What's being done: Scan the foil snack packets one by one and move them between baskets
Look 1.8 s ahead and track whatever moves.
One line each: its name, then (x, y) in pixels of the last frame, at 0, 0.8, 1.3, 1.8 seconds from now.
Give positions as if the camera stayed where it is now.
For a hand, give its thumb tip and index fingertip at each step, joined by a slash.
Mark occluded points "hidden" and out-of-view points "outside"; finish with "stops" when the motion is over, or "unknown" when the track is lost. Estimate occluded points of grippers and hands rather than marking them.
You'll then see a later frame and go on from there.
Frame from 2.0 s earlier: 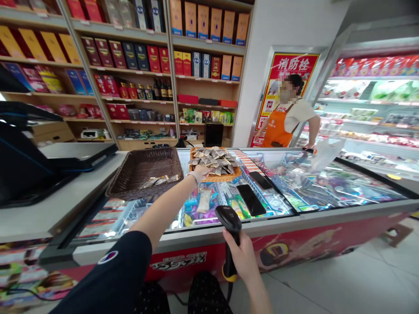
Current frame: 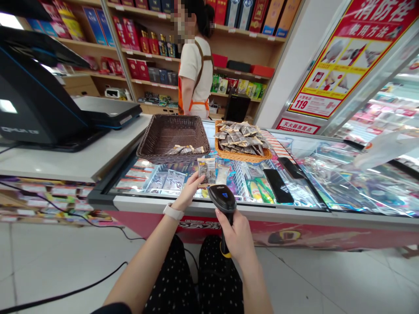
black and yellow barcode scanner: (223, 202) (213, 198) (219, 193) (263, 208)
foil snack packet: (207, 170) (166, 144) hidden hidden
left hand: (206, 175)/(209, 170) (165, 136)/(162, 140) (191, 138)/(189, 130) unknown
right hand: (219, 209)/(216, 209) (208, 208)/(206, 210) (215, 202)/(210, 204) (259, 213)/(251, 211)

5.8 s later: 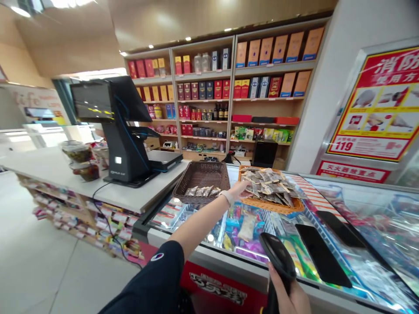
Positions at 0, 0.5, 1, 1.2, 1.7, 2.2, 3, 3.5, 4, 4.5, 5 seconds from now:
black and yellow barcode scanner: (278, 260) (263, 258) (247, 256) (244, 255) (246, 257) (234, 241) (223, 243) (269, 251) (270, 250) (278, 259) (262, 252)
foil snack packet: hidden (236, 213) (231, 216) (232, 216) (232, 219) (209, 189) (197, 191) (194, 189) stops
left hand: (252, 186)/(252, 187) (240, 215)/(237, 208) (233, 215)/(231, 214) (231, 215)/(232, 214) (232, 216)/(232, 215) (206, 186)/(208, 184) (200, 190)/(200, 182) (255, 216)/(259, 208) (251, 193)/(252, 188) unknown

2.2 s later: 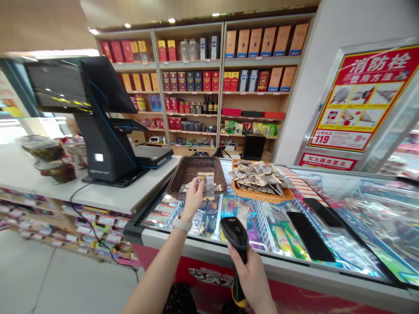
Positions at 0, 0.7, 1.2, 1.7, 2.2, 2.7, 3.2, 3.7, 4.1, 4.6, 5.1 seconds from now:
black and yellow barcode scanner: (235, 235) (225, 238) (269, 241) (270, 240) (277, 248) (263, 242) (247, 249) (246, 249) (247, 250) (248, 252) (251, 256)
foil snack packet: (206, 185) (192, 188) (190, 185) stops
foil snack packet: hidden hidden hidden hidden hidden (235, 189) (229, 211) stops
left hand: (203, 182)/(205, 180) (196, 186)/(195, 178) (252, 209)/(256, 201) (247, 187)/(247, 182) unknown
right hand: (231, 243)/(228, 242) (219, 248)/(217, 247) (264, 246)/(258, 243) (264, 247)/(259, 243) (272, 253)/(266, 252) (257, 250)/(253, 247) (242, 258)/(241, 260) (241, 257)/(241, 262) (241, 259)/(241, 261) (242, 261)/(242, 262) (245, 265)/(243, 266)

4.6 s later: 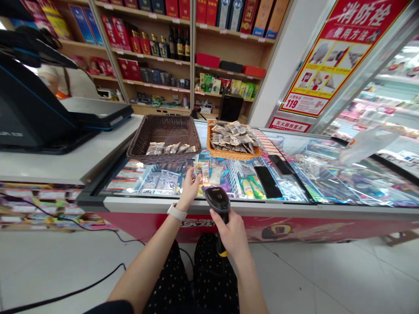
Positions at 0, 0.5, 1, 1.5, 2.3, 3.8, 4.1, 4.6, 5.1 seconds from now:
black and yellow barcode scanner: (218, 202) (220, 205) (222, 204) (206, 208) (256, 201) (209, 202) (208, 194) (171, 196) (231, 185)
foil snack packet: (202, 172) (201, 172) (189, 159) (157, 146) (153, 147) (153, 147) (153, 147) hidden hidden
foil snack packet: hidden hidden hidden hidden (227, 139) (200, 172) (177, 156) (150, 147) (148, 147)
left hand: (201, 174)/(198, 168) (200, 174)/(198, 169) (192, 163)/(188, 158) (163, 139)/(153, 140) (232, 134)/(229, 135) (196, 171)/(194, 170) (183, 156)/(178, 151) (153, 149)/(153, 149) (211, 144)/(212, 142)
right hand: (212, 210)/(212, 211) (214, 213)/(213, 213) (216, 211)/(215, 214) (200, 220)/(200, 222) (251, 206)/(244, 205) (203, 208)/(204, 210) (202, 203)/(200, 203) (166, 207)/(166, 210) (227, 191)/(221, 192)

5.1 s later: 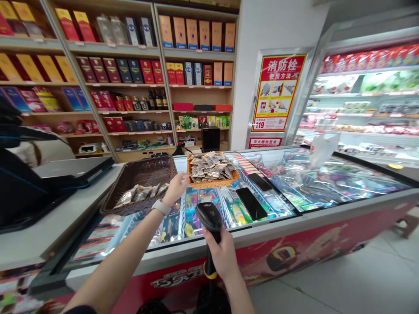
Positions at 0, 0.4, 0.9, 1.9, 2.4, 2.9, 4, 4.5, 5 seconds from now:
black and yellow barcode scanner: (209, 219) (231, 226) (229, 219) (191, 234) (182, 231) (159, 241) (239, 220) (232, 221) (225, 219)
foil snack packet: hidden (216, 170) (213, 171) (178, 206) (154, 199) (122, 200) (124, 197) stops
left hand: (189, 180)/(190, 178) (221, 174)/(214, 172) (211, 173)/(207, 178) (176, 211)/(175, 210) (148, 205)/(146, 200) (116, 202)/(120, 203) (217, 174)/(214, 181) (217, 174)/(214, 179) (205, 178)/(200, 185)
right hand: (204, 228)/(202, 229) (228, 230)/(224, 232) (224, 226)/(220, 227) (184, 243)/(187, 244) (176, 241)/(176, 240) (154, 254)/(154, 260) (235, 226)/(230, 229) (228, 227)/(223, 229) (221, 227)/(217, 229)

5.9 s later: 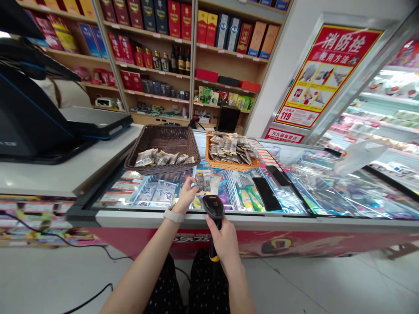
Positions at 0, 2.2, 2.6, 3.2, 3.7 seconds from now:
black and yellow barcode scanner: (213, 209) (247, 204) (240, 199) (210, 209) (211, 209)
foil snack packet: (204, 181) (144, 157) stops
foil snack packet: hidden (227, 140) (221, 148) (198, 176) (200, 177)
left hand: (199, 188)/(195, 184) (233, 146)/(227, 142) (226, 154)/(219, 150) (202, 178)/(199, 177) (203, 179)/(199, 180)
right hand: (209, 215)/(209, 218) (245, 209)/(238, 211) (236, 205)/(230, 208) (205, 216)/(205, 216) (206, 216)/(206, 217)

